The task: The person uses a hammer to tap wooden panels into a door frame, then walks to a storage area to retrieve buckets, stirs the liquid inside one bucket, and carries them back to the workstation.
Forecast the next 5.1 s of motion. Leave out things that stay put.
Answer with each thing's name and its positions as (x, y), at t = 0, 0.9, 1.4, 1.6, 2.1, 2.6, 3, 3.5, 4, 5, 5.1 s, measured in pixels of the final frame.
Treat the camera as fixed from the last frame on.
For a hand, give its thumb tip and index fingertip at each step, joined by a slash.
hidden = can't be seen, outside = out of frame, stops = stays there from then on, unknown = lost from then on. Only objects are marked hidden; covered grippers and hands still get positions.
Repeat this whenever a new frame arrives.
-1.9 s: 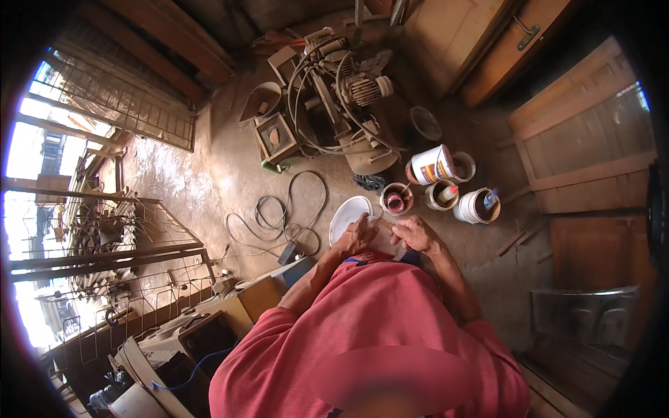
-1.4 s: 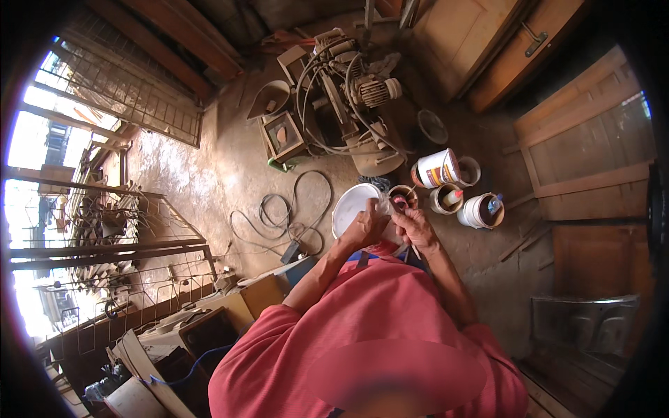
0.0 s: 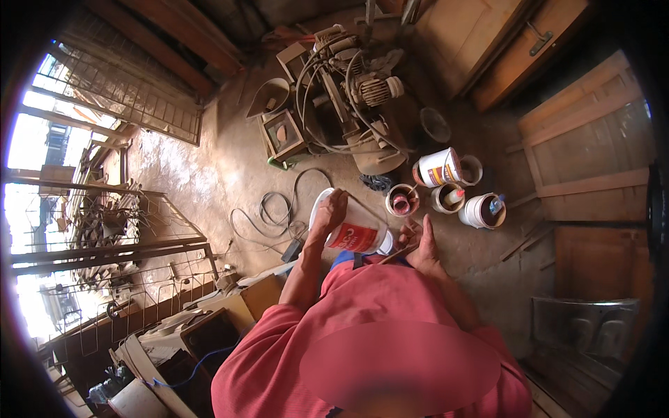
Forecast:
open white plastic bucket with red label: (351, 227) (360, 208) (334, 209) (364, 233) (314, 230) (332, 238) (323, 254) (333, 262) (308, 250) (201, 242) (198, 247)
lidded white glue bucket with red label: (385, 242) (385, 242) (385, 242) (385, 242) (385, 242) (385, 242) (385, 242) (380, 240) (393, 220) (260, 165) (246, 164)
thin wooden stick: (398, 253) (383, 232) (403, 188) (408, 174) (412, 245) (422, 235) (396, 234) (374, 245) (391, 213) (245, 141) (230, 138)
crumpled clear plastic sheet: hidden (361, 190) (359, 197) hidden hidden hidden hidden hidden (300, 256) (194, 253) (191, 257)
left hand: (345, 198)/(345, 196) (357, 194)/(356, 196) (351, 204)/(349, 202) (350, 218)/(349, 209) (297, 233)/(295, 229) (325, 252)/(324, 246) (327, 266)/(324, 267) (345, 279)/(344, 276) (324, 271)/(322, 267) (210, 246)/(205, 244) (203, 247)/(198, 245)
right hand: (430, 213)/(409, 220) (368, 201)/(367, 210) (364, 188)/(370, 189) (399, 157)/(399, 164) (405, 230)/(403, 231) (417, 217)/(413, 224) (393, 240)/(399, 247) (372, 249)/(376, 252) (390, 219)/(394, 226) (241, 147)/(248, 153) (225, 144)/(233, 150)

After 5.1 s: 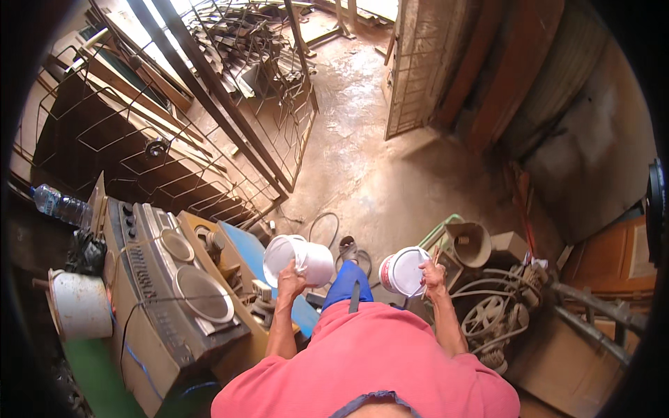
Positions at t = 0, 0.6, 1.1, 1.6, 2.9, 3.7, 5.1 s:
open white plastic bucket with red label: (299, 262) (305, 142) (313, 109) (328, 57) (343, 6) outside outside
lidded white glue bucket with red label: (405, 272) (417, 200) (390, 138) (368, 83) (373, 26) (393, 19) (437, 15)
thin wooden stick: (434, 261) (443, 186) (401, 125) (381, 71) (384, 21) (404, 14) (445, 15)
crumpled clear plastic sheet: (282, 257) (293, 137) (301, 104) (321, 55) (340, 4) outside hidden
left hand: (301, 271)/(300, 260) (307, 156)/(306, 151) (314, 117)/(312, 113) (327, 65)/(329, 62) (337, 9)/(339, 7) (363, 0)/outside outside
right hand: (426, 258)/(420, 268) (435, 187)/(430, 194) (397, 130)/(396, 133) (376, 74)/(375, 78) (379, 21)/(378, 23) (402, 15)/(399, 16) (441, 14)/(440, 15)

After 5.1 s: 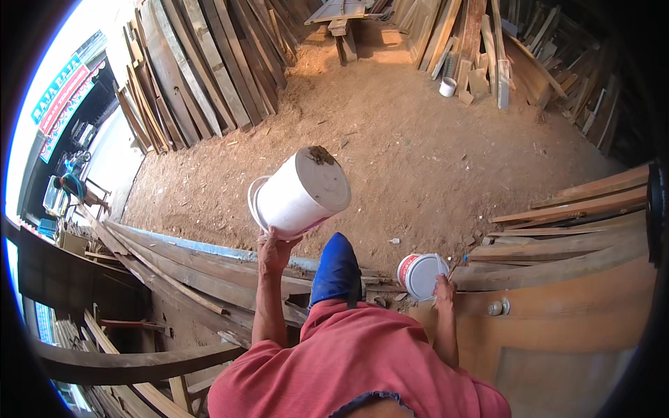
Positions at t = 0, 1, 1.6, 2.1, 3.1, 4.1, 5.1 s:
open white plastic bucket with red label: (301, 193) (370, 90) (378, 82) (390, 58) (357, 27) (336, 21) (334, 34)
lidded white glue bucket with red label: (422, 275) (455, 219) (459, 171) (466, 143) (421, 40) (353, 5) (351, 6)
thin wooden stick: (453, 271) (483, 201) hidden hidden (425, 28) outside (347, 26)
wooden stick with white tip: hidden hidden hidden hidden hidden outside (345, 27)
left hand: (272, 228)/(275, 213) (341, 96)/(351, 99) (366, 82)/(368, 88) (382, 58)/(383, 61) (353, 29)/(353, 30) (336, 19)/(334, 22) (326, 33)/(327, 36)
right hand: (438, 275)/(435, 278) (474, 202)/(470, 206) (471, 155)/(469, 156) (477, 128)/(473, 128) (422, 30)/(422, 32) outside (346, 27)/(347, 29)

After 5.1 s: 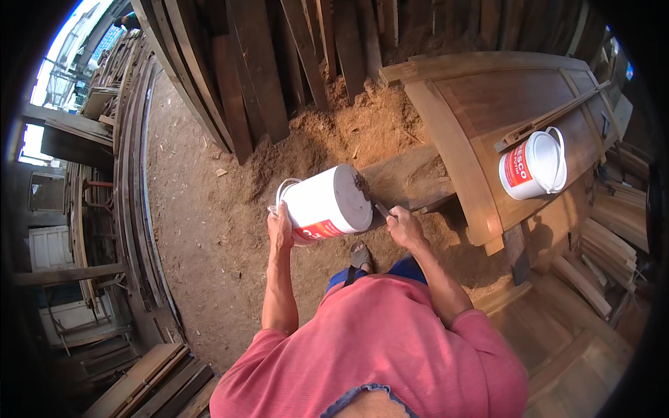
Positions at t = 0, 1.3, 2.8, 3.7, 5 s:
open white plastic bucket with red label: (325, 205) (321, 227) (332, 218) (320, 210) (325, 223)
thin wooden stick: (401, 214) (398, 173) (376, 209) (363, 201) (393, 190)
wooden stick with white tip: (386, 212) (395, 167) (401, 183) stops
left hand: (281, 202)/(288, 205) (289, 229)/(306, 229) (331, 239)/(299, 195) (318, 222)/(295, 184) (320, 178)/(334, 189)
right hand: (389, 217)/(392, 215) (398, 188)/(403, 171) (393, 220)/(389, 213) (374, 209)/(373, 208) (392, 193)/(394, 195)

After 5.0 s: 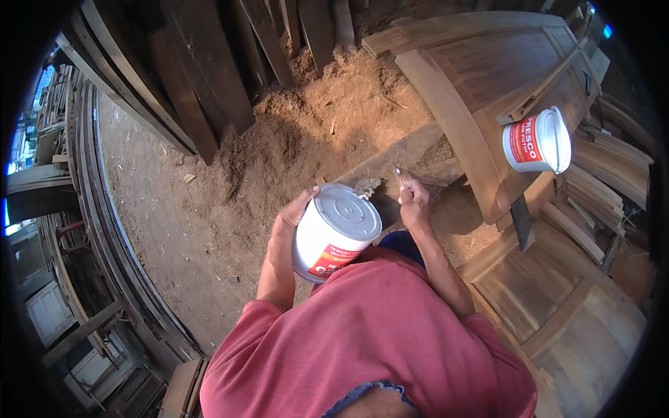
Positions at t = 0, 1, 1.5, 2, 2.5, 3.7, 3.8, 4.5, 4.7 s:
open white plastic bucket with red label: (334, 232) (316, 236) (325, 220) (278, 214) (271, 201) (506, 258) (514, 265) (561, 286) (564, 277)
thin wooden stick: (401, 182) (355, 189) (365, 196) (428, 175) (419, 167) (531, 277) (534, 281) (565, 319) (575, 312)
wooden stick with white tip: (416, 179) (416, 179) (416, 179) (416, 179) (411, 172) (534, 277) (535, 282) (569, 321) (580, 313)
left hand: (319, 184)/(334, 190) (277, 212)/(298, 198) (282, 207)/(298, 209) (228, 208)/(237, 209) (221, 189)/(226, 198) (503, 237)/(487, 233) (513, 244)/(499, 240) (561, 283)/(564, 275) (560, 280)/(564, 274)
right hand: (403, 186)/(403, 187) (356, 198)/(364, 208) (372, 209)/(378, 215) (426, 176)/(421, 172) (418, 180)/(425, 169) (526, 279)/(522, 273) (528, 283)/(525, 278) (561, 316)/(557, 317) (572, 308)/(570, 308)

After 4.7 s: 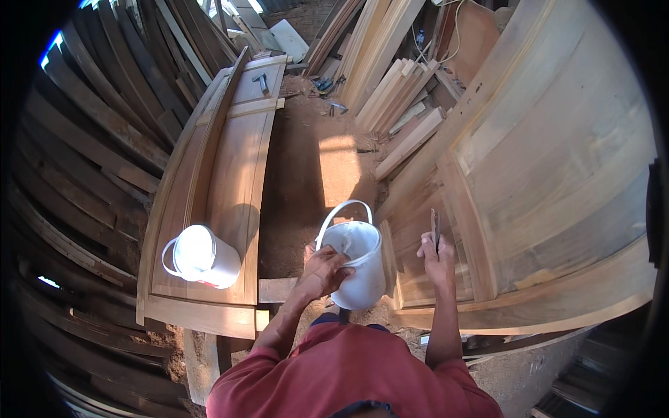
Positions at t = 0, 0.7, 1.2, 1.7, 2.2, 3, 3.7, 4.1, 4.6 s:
open white plastic bucket with red label: (352, 263) (354, 200) (337, 189) (296, 153) (275, 161) (295, 146) (305, 140) (270, 136) (267, 150)
thin wooden stick: (436, 230) (360, 161) (342, 169) (309, 130) (284, 138) (309, 127) (311, 116) (279, 111) (282, 132)
wooden stick with white tip: (433, 228) (357, 154) (339, 163) (302, 124) (279, 132) (304, 120) (286, 112) (274, 106) (277, 125)
crumpled clear plastic sheet: (346, 242) (351, 198) (333, 177) (294, 143) (283, 167) (257, 139) (122, 196) hidden hidden
left hand: (350, 274)/(347, 264) (356, 227)/(355, 221) (348, 200)/(341, 188) (288, 148)/(289, 151) (277, 160)/(279, 162) (254, 135)/(260, 137) (136, 210)/(131, 201) (220, 136)/(227, 133) (249, 150)/(250, 148)
right hand: (422, 240)/(423, 242) (361, 168)/(358, 159) (348, 176)/(352, 176) (312, 139)/(316, 137) (291, 144)/(293, 139) (311, 131)/(316, 132) (315, 122)/(316, 121) (280, 120)/(287, 117) (284, 138)/(288, 135)

